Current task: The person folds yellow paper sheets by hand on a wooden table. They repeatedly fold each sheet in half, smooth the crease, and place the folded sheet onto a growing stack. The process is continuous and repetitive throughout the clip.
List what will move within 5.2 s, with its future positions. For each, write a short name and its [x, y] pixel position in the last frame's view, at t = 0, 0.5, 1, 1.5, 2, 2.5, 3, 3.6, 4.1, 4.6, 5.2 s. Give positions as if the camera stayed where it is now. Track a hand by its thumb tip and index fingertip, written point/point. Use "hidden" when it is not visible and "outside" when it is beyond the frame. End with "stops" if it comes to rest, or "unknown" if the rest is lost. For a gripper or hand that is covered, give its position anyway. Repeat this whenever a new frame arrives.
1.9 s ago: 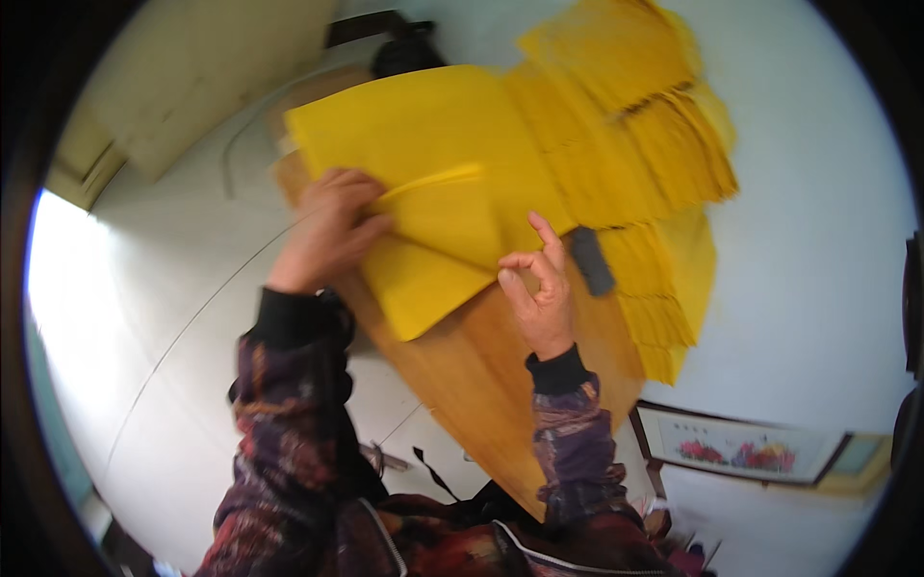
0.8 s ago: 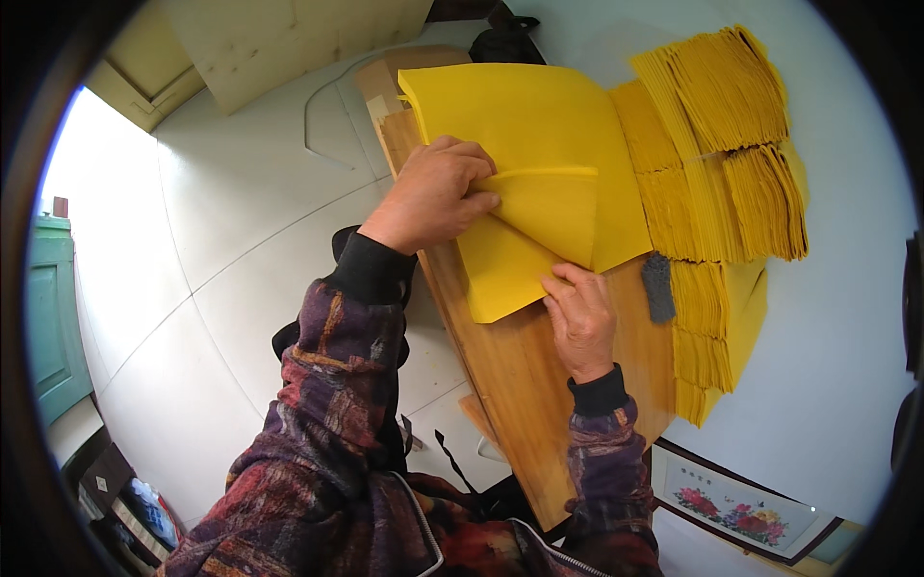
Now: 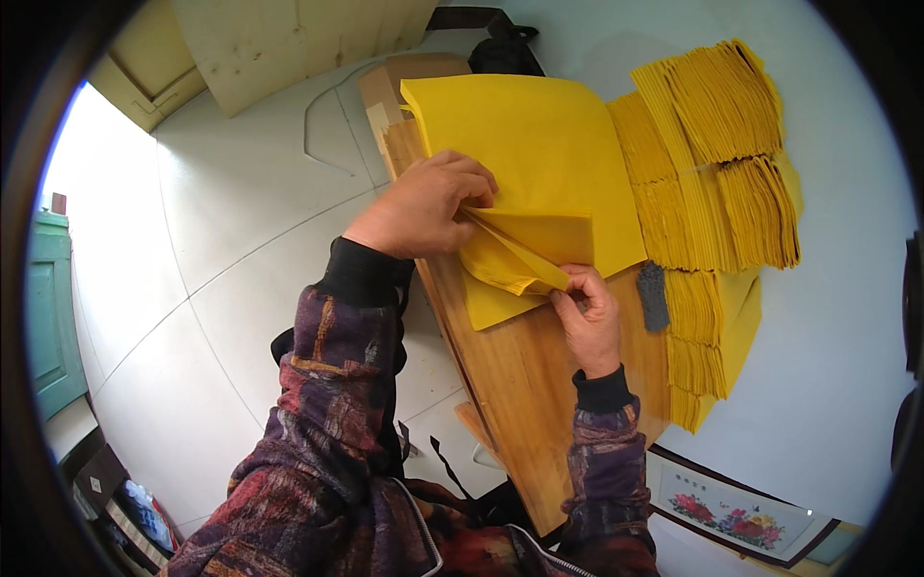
left hand: [469, 220]/[478, 207] [488, 204]/[479, 193] [450, 213]/[479, 197] [485, 207]/[480, 188] [487, 208]/[481, 187] [448, 215]/[472, 198] [486, 202]/[478, 189] [474, 210]/[477, 194] [453, 229]/[477, 206] [461, 231]/[475, 210] [490, 207]/[481, 193]
right hand: [553, 291]/[557, 284] [552, 294]/[564, 273] [551, 292]/[555, 291] [551, 296]/[574, 267] [549, 295]/[551, 292] [550, 294]/[556, 289] [549, 296]/[583, 266] [549, 294]/[550, 289] [549, 295]/[556, 289] [548, 294]/[556, 290] [551, 297]/[578, 267]

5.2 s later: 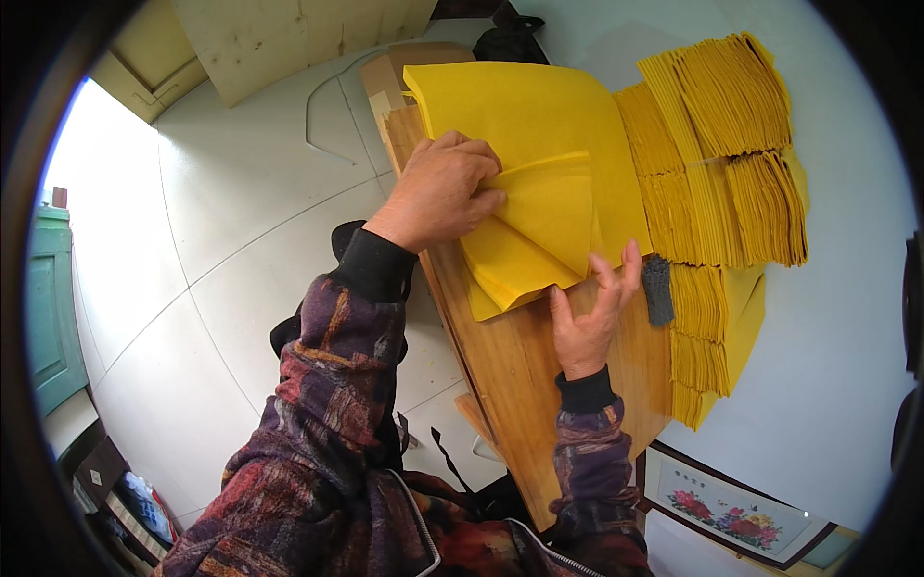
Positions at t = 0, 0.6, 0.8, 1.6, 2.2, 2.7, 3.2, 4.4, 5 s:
left hand: [493, 196]/[484, 181] [473, 200]/[484, 187] [453, 209]/[480, 196] [494, 196]/[487, 181] [491, 199]/[485, 189] [463, 220]/[477, 205] [484, 207]/[481, 195] [482, 205]/[490, 194] [482, 193]/[486, 183]
right hand: [555, 288]/[583, 258] [554, 286]/[556, 282] [551, 287]/[558, 281] [558, 289]/[594, 261] [554, 285]/[555, 283] [551, 286]/[556, 281] [552, 293]/[580, 266] [551, 252]/[559, 236] [591, 294]/[596, 283]

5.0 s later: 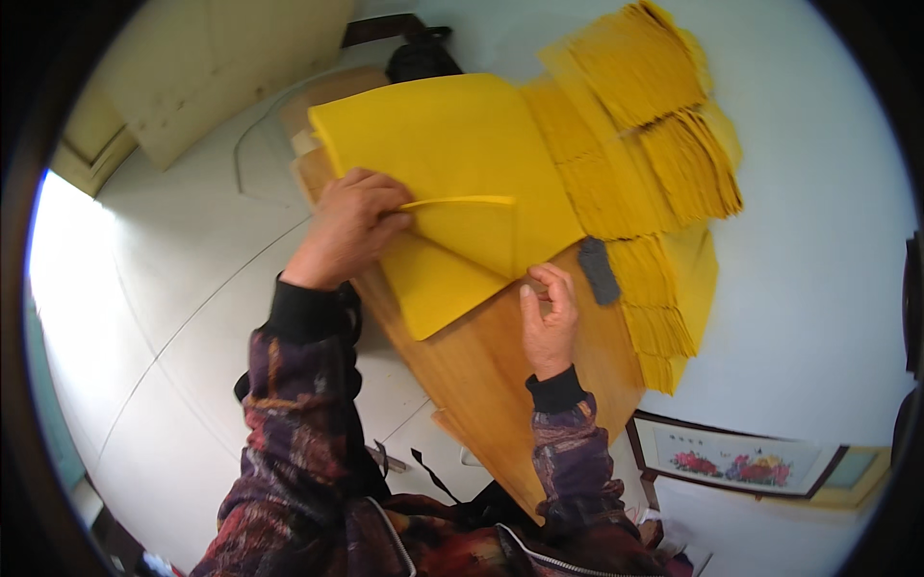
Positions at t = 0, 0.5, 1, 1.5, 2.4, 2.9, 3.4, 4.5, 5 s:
right hand: [528, 289]/[531, 278] [479, 311]/[473, 293] [478, 308]/[480, 299] [478, 306]/[481, 300] [472, 318]/[476, 296] [476, 317]/[480, 297] [477, 311]/[480, 295] [468, 322]/[477, 301] [473, 311]/[479, 301]

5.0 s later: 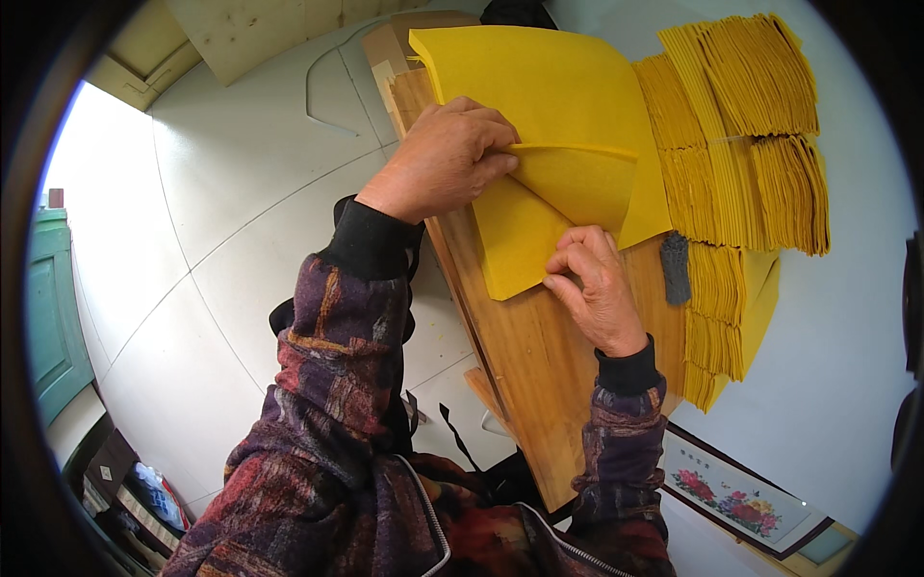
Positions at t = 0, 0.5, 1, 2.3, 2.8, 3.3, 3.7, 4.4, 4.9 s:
bundle of yellow paper sheets: [540, 130] [567, 124] [537, 127] [537, 127] [542, 129] [545, 128] [546, 131] [569, 118] [599, 368]
left hand: [502, 159]/[505, 146] [490, 159]/[492, 146] [501, 158]/[501, 144] [482, 166]/[500, 153] [472, 188]/[497, 172] [493, 178]/[501, 165] [463, 172]/[500, 153] [414, 95]/[431, 81] [478, 322]/[510, 326]
right hand: [551, 279]/[561, 270] [673, 283]/[677, 280] [648, 290]/[657, 282] [562, 276]/[570, 268] [558, 273]/[566, 262] [566, 277]/[617, 225] [559, 247]/[567, 223] [578, 223]/[581, 203] [558, 444]/[559, 438]

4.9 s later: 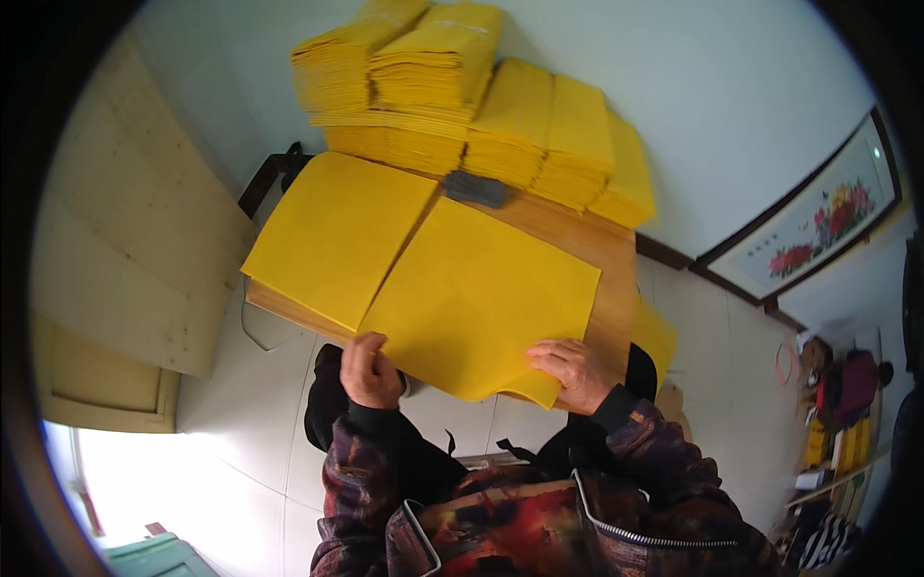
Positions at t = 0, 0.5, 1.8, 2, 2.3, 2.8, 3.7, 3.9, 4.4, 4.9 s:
bundle of yellow paper sheets: [481, 300] [528, 311] [531, 316] [528, 319] [528, 326] [529, 323] [526, 334] [526, 335] [526, 336] [525, 345]
left hand: [372, 354]/[380, 339] [471, 384]/[485, 351] [476, 377]/[487, 352] [489, 392]/[487, 361] [490, 393]/[484, 366] [500, 385]/[493, 356] [490, 395]/[489, 372] [484, 388]/[484, 363] [487, 384]/[487, 360] [489, 379]/[488, 354]
right hand: [547, 371]/[536, 367] [589, 375]/[585, 367] [552, 377]/[551, 373] [544, 383]/[555, 384] [526, 404]/[540, 381] [523, 393]/[532, 375] [531, 399]/[544, 374] [532, 401]/[537, 378] [526, 394]/[529, 371] [533, 391]/[533, 376]

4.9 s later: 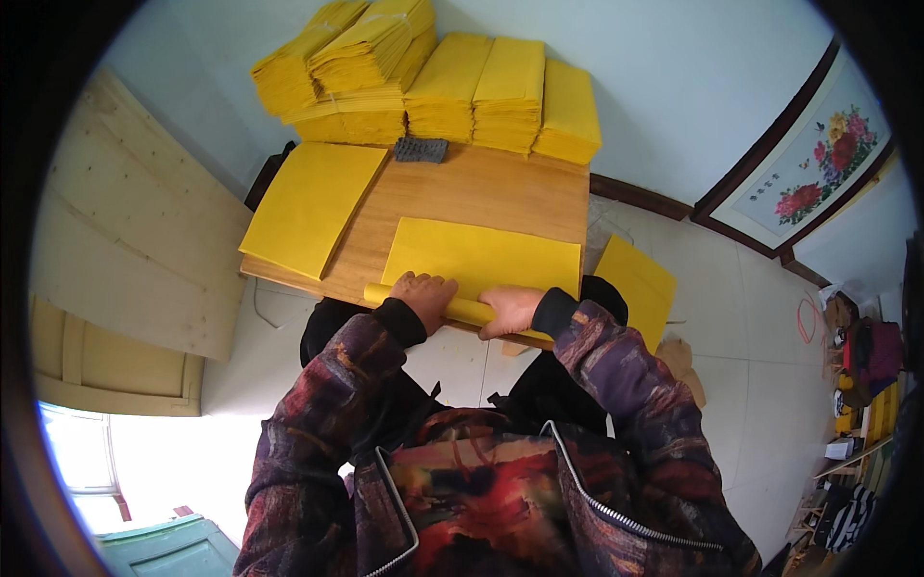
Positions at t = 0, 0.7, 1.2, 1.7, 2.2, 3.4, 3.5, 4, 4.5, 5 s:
bundle of yellow paper sheets: [478, 286] [469, 289] [472, 294] [466, 302] [466, 299] [466, 317] [465, 314] [466, 325] [454, 304] [412, 333]
left hand: [447, 322]/[445, 298] [442, 330]/[442, 310] [441, 325]/[440, 305] [439, 324]/[438, 299] [441, 310]/[439, 287] [433, 327]/[439, 303] [434, 321]/[439, 296] [422, 333]/[439, 302] [438, 346]/[442, 338] [423, 351]/[451, 313]
right hand: [487, 330]/[488, 315] [493, 328]/[501, 304] [490, 336]/[494, 313] [491, 332]/[495, 309] [491, 330]/[490, 311] [499, 342]/[495, 319] [496, 349]/[490, 331] [497, 363]/[485, 347] [500, 345]/[483, 325] [475, 375]/[451, 359]

